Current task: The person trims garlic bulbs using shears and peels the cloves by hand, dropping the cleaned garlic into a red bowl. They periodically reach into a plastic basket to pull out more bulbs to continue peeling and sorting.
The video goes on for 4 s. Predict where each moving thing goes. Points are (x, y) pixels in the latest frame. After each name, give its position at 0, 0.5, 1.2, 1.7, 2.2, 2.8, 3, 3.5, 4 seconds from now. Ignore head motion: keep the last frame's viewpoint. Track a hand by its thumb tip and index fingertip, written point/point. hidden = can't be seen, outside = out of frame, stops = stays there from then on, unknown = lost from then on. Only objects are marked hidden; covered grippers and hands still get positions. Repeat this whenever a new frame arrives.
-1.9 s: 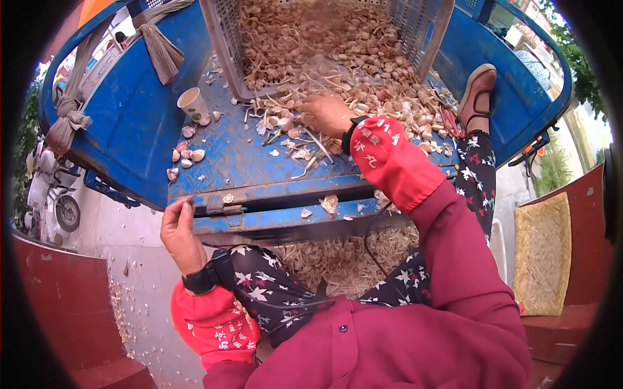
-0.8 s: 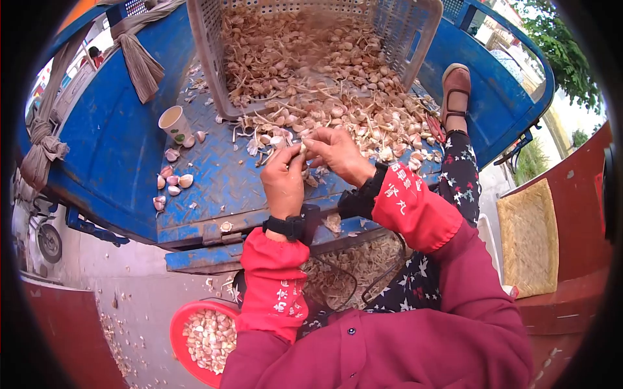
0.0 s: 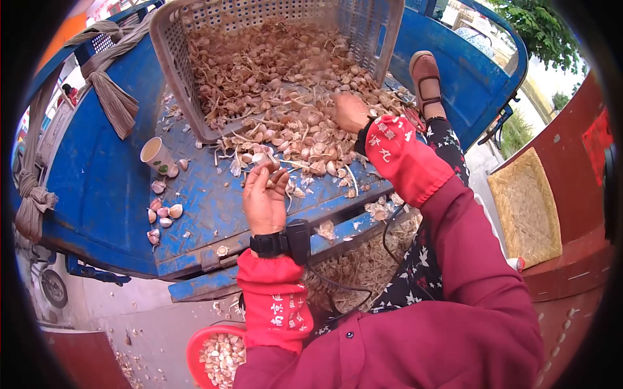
pale garlic clove: hidden hidden hidden (294, 167) (287, 172) (279, 177) (275, 177) hidden hidden
white garlic clove: hidden hidden hidden hidden hidden hidden hidden (349, 186) (289, 306)
left hand: (262, 169)/(266, 164) (240, 172)/(241, 164) (260, 165)/(260, 158) (290, 166)/(291, 168) (274, 163)/(274, 155) (269, 166)/(275, 162) (264, 165)/(273, 160) (201, 314)/(198, 308) (261, 304)/(280, 285)
right hand: (320, 116)/(327, 104) (252, 171)/(244, 161) (287, 131)/(291, 128) (305, 176)/(303, 169) (322, 150)/(312, 159) (328, 118)/(325, 110) (329, 113)/(324, 107) (357, 180)/(344, 177) (303, 283)/(301, 268)

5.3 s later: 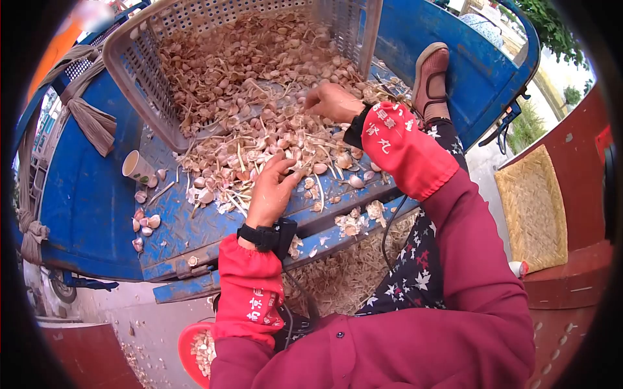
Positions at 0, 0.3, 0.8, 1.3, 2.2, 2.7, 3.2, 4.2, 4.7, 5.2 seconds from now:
white garlic clove: hidden hidden hidden hidden hidden hidden hidden (301, 127) (310, 168) (307, 170)
left hand: (295, 175)/(293, 163) (280, 169)/(281, 160) (281, 167)/(288, 164) (273, 164)/(279, 160) (275, 164)/(281, 159) (282, 161)/(278, 150) (263, 160)/(271, 160) (279, 162)/(284, 156) (300, 171)/(303, 156) (305, 176)/(304, 167)
right hand: (312, 114)/(309, 108) (292, 119)/(293, 113) (304, 184)/(312, 190) (319, 105)/(320, 100) (324, 117)/(317, 112) (309, 139)/(311, 141) (331, 214)/(330, 218) (307, 129)/(311, 132) (320, 162)/(311, 175) (312, 169)/(314, 177)

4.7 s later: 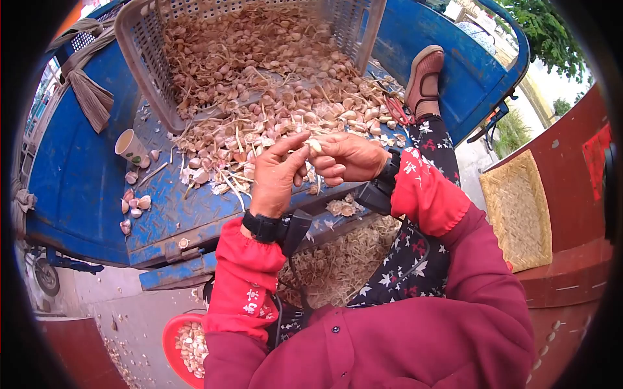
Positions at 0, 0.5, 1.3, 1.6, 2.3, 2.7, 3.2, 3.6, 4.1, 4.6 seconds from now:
handful of peeled garlic cloves: hidden hidden (298, 174) (284, 167) (289, 170) (292, 174) stops
left hand: (304, 149)/(305, 136) (306, 156)/(305, 147) (282, 141)/(306, 156) (280, 144)/(292, 154) (287, 146)/(296, 156) (293, 148)/(302, 157) (287, 146)/(303, 149) (289, 148)/(298, 153) (294, 152)/(304, 148) (295, 152)/(302, 146)
right hand: (324, 140)/(314, 152) (314, 149)/(315, 158) (309, 155)/(314, 152) (379, 110)/(377, 107) (352, 121)/(355, 115) (353, 123)/(350, 115) (349, 92)/(351, 93) (344, 105)/(341, 100) (356, 105)/(342, 105) (337, 100)/(334, 91)

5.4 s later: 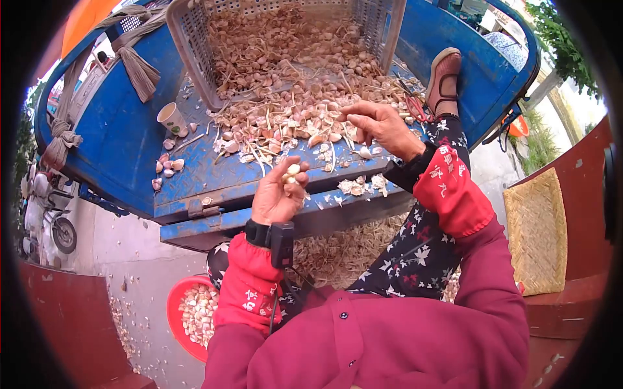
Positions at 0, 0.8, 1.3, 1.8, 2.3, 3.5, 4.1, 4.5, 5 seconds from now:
small garlic bulb: hidden hidden hidden hidden hidden (256, 129) (258, 129) (268, 127) (267, 137)
left hand: (277, 158)/(293, 156) (223, 130)/(226, 123) (245, 133)/(246, 133) (231, 135)/(232, 135) (234, 133)/(241, 132) (253, 130)/(252, 132) (252, 128)/(253, 130) (243, 129)/(249, 121) (257, 132)/(259, 133)
right hand: (350, 120)/(342, 119) (239, 138)/(230, 124) (343, 100)/(336, 83) (266, 124)/(267, 118) (254, 135)/(258, 128) (257, 133)/(262, 132) (261, 120)/(263, 129) (270, 114)/(266, 125) (271, 119)/(266, 134)

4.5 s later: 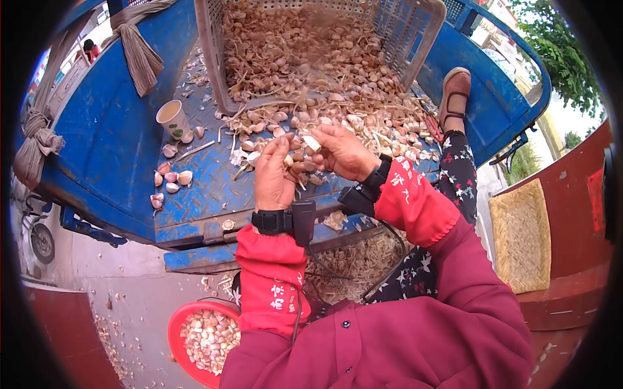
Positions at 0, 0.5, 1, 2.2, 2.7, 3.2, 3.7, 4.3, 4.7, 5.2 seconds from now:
small garlic bulb: (311, 143) (311, 154) (301, 151) hidden hidden hidden hidden hidden hidden hidden
plump garlic clove: hidden hidden hidden hidden hidden (318, 147) (318, 151) (303, 144) hidden hidden
left hand: (284, 142)/(290, 133) (302, 148)/(304, 149) (303, 153)/(296, 138) (170, 307)/(169, 301) (249, 185)/(252, 179) (322, 148)/(321, 143) (317, 154)/(320, 142) (304, 150)/(305, 137) (274, 147)/(267, 130) (258, 149)/(253, 142)
right hand: (316, 128)/(308, 140) (316, 133)/(309, 150) (310, 140)/(308, 150) (370, 199)/(361, 194) (339, 150)/(341, 144) (326, 156)/(329, 144) (324, 156)/(324, 155) (313, 150)/(312, 149) (287, 136)/(289, 130) (319, 117)/(311, 111)

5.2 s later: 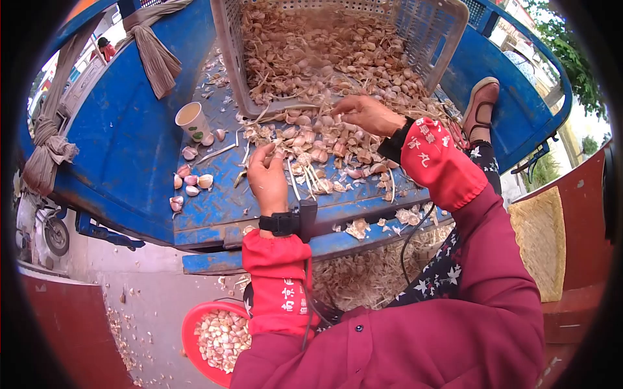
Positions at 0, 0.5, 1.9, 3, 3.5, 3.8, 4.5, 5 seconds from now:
left hand: (281, 154)/(275, 147) (318, 166)/(312, 154) (248, 164)/(246, 160) (331, 161)/(324, 151) (328, 153)/(324, 148) (337, 160)/(333, 150) (341, 155)/(340, 151) (343, 154)/(342, 150)
right hand: (343, 123)/(335, 116) (307, 136)/(304, 123) (278, 148)/(269, 140) (390, 107)/(387, 101) (368, 144)/(362, 134) (386, 123)/(384, 116) (373, 111)/(385, 101) (405, 110)/(404, 106)

